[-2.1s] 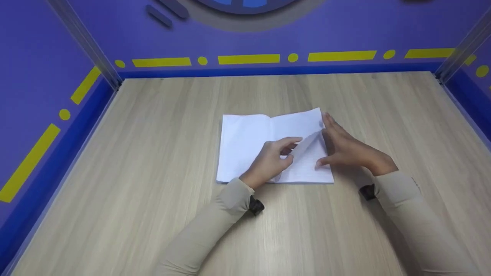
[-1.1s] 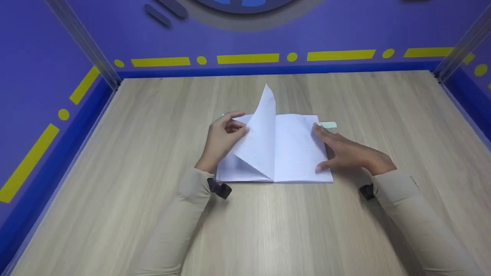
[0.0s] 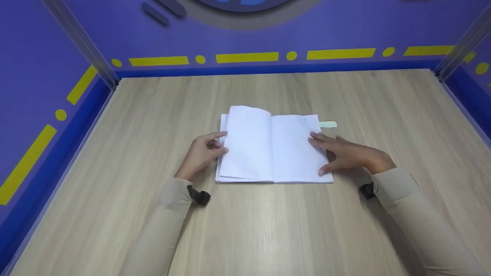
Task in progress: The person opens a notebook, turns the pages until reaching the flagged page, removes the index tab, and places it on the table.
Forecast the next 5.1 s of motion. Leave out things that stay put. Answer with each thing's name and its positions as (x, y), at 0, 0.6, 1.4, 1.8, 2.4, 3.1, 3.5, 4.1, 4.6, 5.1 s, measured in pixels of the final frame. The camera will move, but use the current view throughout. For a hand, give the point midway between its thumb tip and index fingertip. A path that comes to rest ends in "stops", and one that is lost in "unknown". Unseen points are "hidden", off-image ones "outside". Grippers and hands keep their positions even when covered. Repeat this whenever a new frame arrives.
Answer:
left hand: (230, 145) (236, 157) (232, 160) (231, 160) (231, 160) (231, 161) (231, 161) (232, 157) (246, 149) (276, 157)

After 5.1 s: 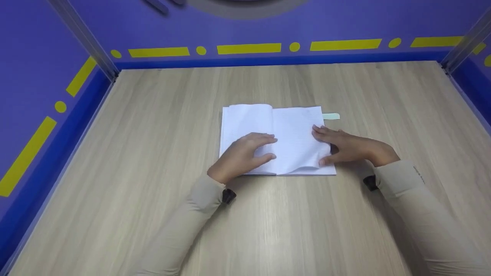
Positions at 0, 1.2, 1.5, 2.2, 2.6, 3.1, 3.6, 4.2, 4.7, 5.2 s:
white lined notebook page: (299, 140) (299, 138) (300, 138) (300, 138) (301, 136) (299, 126) (281, 129) (261, 131) (253, 132) (251, 139)
left hand: (277, 151) (311, 165) (310, 164) (307, 159) (303, 155) (293, 139) (272, 122) (243, 126) (232, 137) (232, 145)

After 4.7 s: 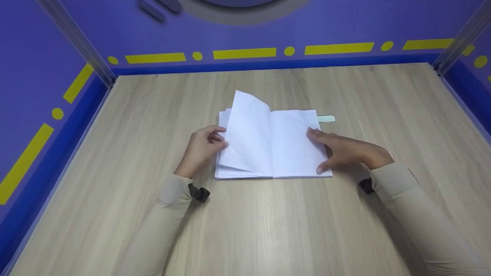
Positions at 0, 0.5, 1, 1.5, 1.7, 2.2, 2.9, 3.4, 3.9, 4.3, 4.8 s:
left hand: (229, 141) (229, 148) (236, 161) (233, 162) stops

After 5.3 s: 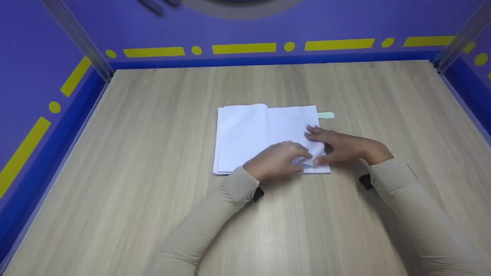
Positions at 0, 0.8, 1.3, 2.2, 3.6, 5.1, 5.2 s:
white lined notebook page: (294, 137) (294, 137) (293, 137) (290, 125) (255, 129) (249, 136) (249, 137)
left hand: (308, 166) (307, 162) (305, 159) (285, 133) (241, 124) (242, 151) (241, 153)
right hand: (312, 151) (312, 152) (315, 149) (319, 138) unknown

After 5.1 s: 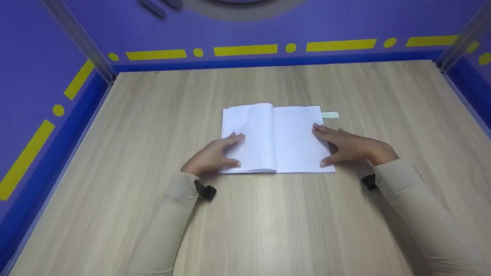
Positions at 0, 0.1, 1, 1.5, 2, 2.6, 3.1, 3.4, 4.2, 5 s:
left hand: (244, 153) (244, 154) (238, 158) (238, 157) (239, 157) (238, 157) (242, 155) (255, 147) (306, 161) (314, 167)

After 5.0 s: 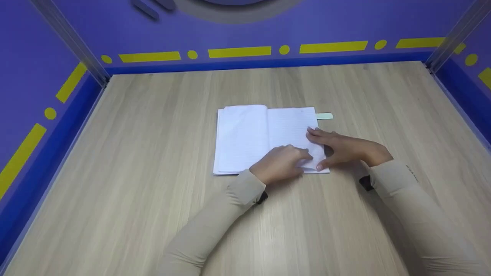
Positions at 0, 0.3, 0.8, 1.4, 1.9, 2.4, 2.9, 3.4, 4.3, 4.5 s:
white lined notebook page: (294, 138) (294, 138) (293, 138) (294, 137) (294, 135) (292, 124) (272, 128) (255, 130) (247, 138) (246, 139)
left hand: (309, 167) (309, 166) (308, 165) (305, 161) (303, 153) (289, 135) (270, 124) (245, 127) (235, 144) (239, 152)

